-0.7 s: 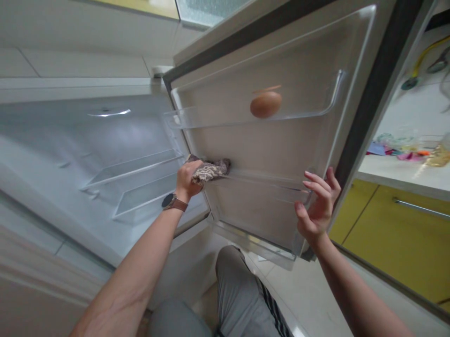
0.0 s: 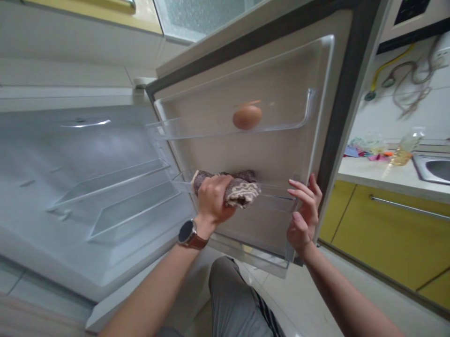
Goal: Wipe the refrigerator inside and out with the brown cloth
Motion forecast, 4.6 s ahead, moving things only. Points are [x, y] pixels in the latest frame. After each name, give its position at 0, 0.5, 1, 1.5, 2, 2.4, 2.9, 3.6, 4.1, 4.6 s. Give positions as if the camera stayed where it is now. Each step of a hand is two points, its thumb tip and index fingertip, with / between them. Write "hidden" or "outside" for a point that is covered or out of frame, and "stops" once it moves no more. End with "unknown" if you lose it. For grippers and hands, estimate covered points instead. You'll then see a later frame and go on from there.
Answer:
brown patterned cloth: [232, 189] [246, 195] [199, 183] [198, 181] [197, 180] [197, 180] [253, 191] [247, 189] [202, 181] [197, 178]
left hand: [239, 198]/[234, 187] [249, 203]/[242, 191] [201, 191]/[201, 183] [201, 185]/[199, 184] [201, 183]/[196, 186] [200, 182]/[196, 186] [265, 201]/[254, 195] [253, 199]/[243, 195] [205, 188]/[201, 186] [202, 181]/[197, 185]
right hand: [292, 214]/[287, 194] [290, 211]/[288, 194] [287, 212]/[287, 193] [287, 211]/[291, 190] [295, 204]/[316, 187] [291, 202]/[325, 177] [292, 202]/[323, 179] [293, 200]/[323, 177] stops

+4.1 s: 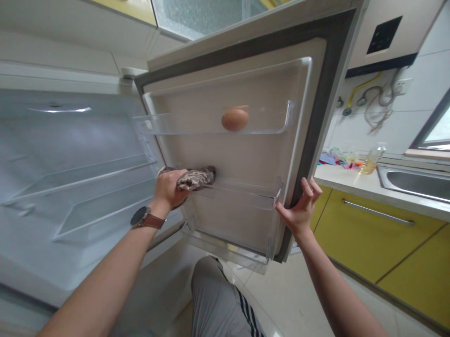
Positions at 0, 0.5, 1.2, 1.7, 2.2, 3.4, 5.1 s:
brown patterned cloth: [188, 179] [184, 175] [255, 193] [180, 199] [121, 204] [230, 219] hidden
refrigerator door: [229, 150] [233, 150] [245, 157] [241, 157] [242, 159] [236, 162] [229, 158]
left hand: [191, 185]/[187, 183] [189, 178]/[183, 182] [267, 204]/[259, 200] unknown
right hand: [274, 200]/[302, 179] [275, 199]/[301, 179] [274, 204]/[304, 183] [274, 203]/[301, 183] [275, 204]/[302, 183] [273, 206]/[300, 188] [270, 210]/[300, 190]

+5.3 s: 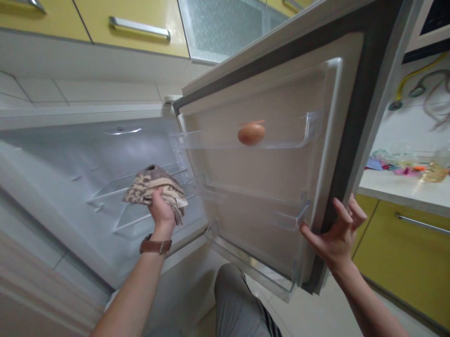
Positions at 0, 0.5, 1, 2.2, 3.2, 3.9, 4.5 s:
brown patterned cloth: [156, 190] [213, 188] [280, 208] [203, 185] [206, 184] [219, 185] [287, 204]
refrigerator door: [253, 167] [255, 165] [252, 163] [252, 160] [252, 155] [253, 156] [260, 157]
left hand: [162, 190]/[165, 190] [224, 191]/[220, 194] [304, 222]/[286, 219] [209, 188]/[203, 190] [213, 187]/[207, 188] [232, 187]/[224, 191] [309, 220]/[284, 206]
right hand: [299, 221]/[331, 201] [299, 220]/[331, 200] [299, 220]/[332, 199] [300, 218]/[332, 198] [301, 212]/[330, 189] [301, 209]/[332, 191] [299, 216]/[333, 196]

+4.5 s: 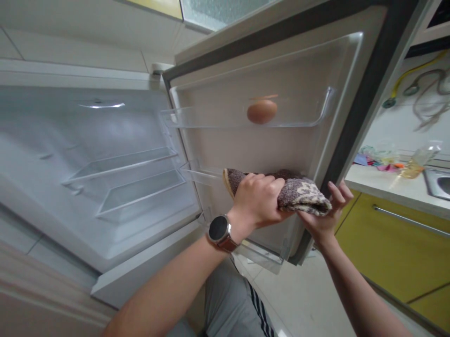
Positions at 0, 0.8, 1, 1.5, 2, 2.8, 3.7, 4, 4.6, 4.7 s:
brown patterned cloth: [283, 192] [200, 169] [201, 170] [266, 190] [258, 187] [198, 168] [204, 167] stops
refrigerator door: [257, 144] [257, 145] [255, 146] [250, 144] [247, 143] [250, 144] [252, 141] [260, 143] [263, 149] [262, 148]
left hand: [303, 208]/[279, 194] [205, 170]/[200, 176] [211, 172]/[205, 176] [287, 203]/[266, 195] [276, 197]/[258, 191] [205, 171]/[198, 176] [218, 168]/[208, 172] [224, 167]/[212, 171] stops
right hand: [292, 205]/[326, 185] [293, 204]/[327, 186] [293, 205]/[327, 187] [292, 205]/[325, 189] [293, 204]/[326, 187] [293, 203]/[327, 186] [297, 192]/[324, 173] stops

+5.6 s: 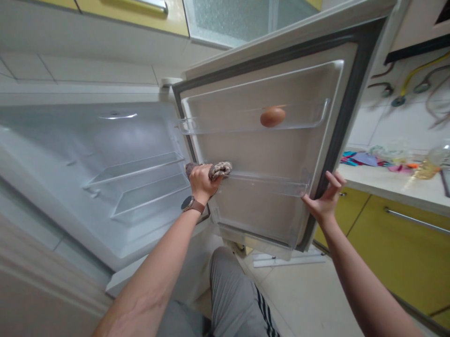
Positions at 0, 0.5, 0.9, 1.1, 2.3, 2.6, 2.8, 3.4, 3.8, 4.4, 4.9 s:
brown patterned cloth: [212, 171] [211, 171] [211, 170] [211, 170] [211, 171] [210, 171] [208, 170] [206, 173] [203, 173] [203, 173] [206, 170]
left hand: [225, 172]/[215, 176] [224, 171]/[214, 176] [224, 171]/[213, 177] [225, 171]/[213, 177] [224, 171]/[214, 177] [223, 172]/[212, 177] [221, 172]/[212, 176] [211, 174]/[206, 178] [208, 176]/[204, 177] [208, 175]/[202, 179] [213, 174]/[209, 176]
right hand: [299, 193]/[325, 175] [299, 193]/[325, 175] [300, 193]/[326, 175] [299, 193]/[326, 175] [299, 194]/[326, 175] [299, 195]/[326, 177] [298, 196]/[325, 178] [297, 205]/[327, 188] [294, 210]/[328, 194] [294, 209]/[324, 194] [295, 202]/[326, 183]

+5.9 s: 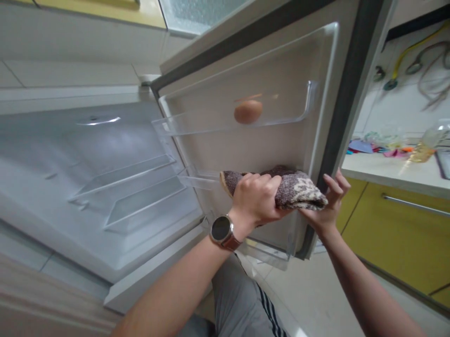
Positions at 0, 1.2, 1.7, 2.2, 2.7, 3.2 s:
brown patterned cloth: [278, 189] [198, 174] [203, 177] [253, 184] [282, 186] [240, 183]
refrigerator door: [246, 145] [252, 149] [234, 147] [235, 151] [232, 149] [233, 147]
left hand: [301, 205]/[274, 191] [205, 173]/[201, 179] [213, 177]/[207, 183] [266, 187]/[254, 190] [300, 193]/[283, 194] [251, 188]/[240, 187]

